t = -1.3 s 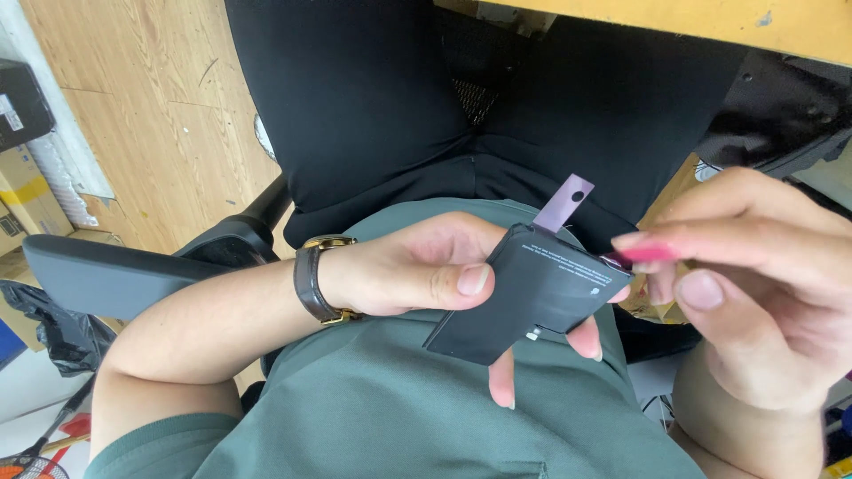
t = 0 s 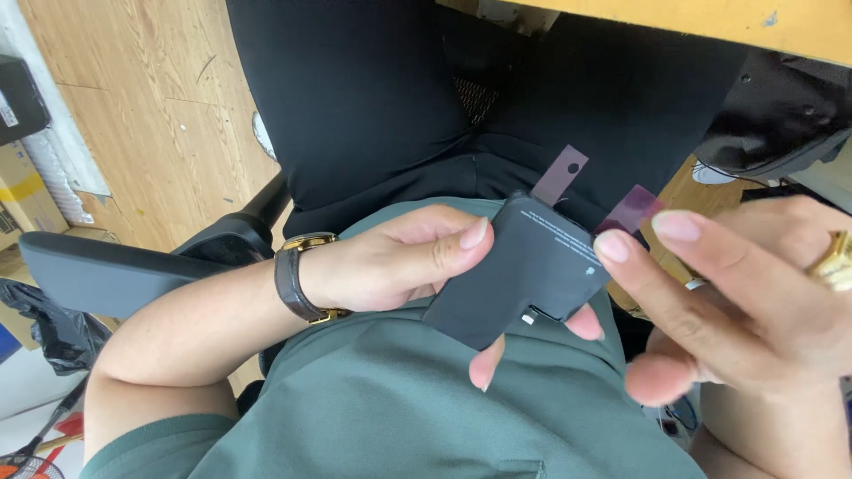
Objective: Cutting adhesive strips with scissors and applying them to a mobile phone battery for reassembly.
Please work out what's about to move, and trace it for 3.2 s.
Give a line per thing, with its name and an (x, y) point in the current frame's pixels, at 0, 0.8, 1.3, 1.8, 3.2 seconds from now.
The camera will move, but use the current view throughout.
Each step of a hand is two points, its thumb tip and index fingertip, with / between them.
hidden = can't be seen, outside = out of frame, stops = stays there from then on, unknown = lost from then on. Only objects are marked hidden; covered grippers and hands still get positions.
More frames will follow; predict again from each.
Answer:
black L-shaped phone battery with pink adhesive strips: (522, 270) (521, 271) (528, 264) (543, 238) outside
left hand: (481, 238)/(507, 325) (480, 230)/(537, 325) (482, 274)/(546, 304) (537, 267)/(565, 174) (411, 11)/outside
right hand: (661, 417)/(618, 243) (607, 271)/(611, 235) (610, 269)/(602, 216) (606, 224)/(611, 193) (689, 142)/(689, 129)

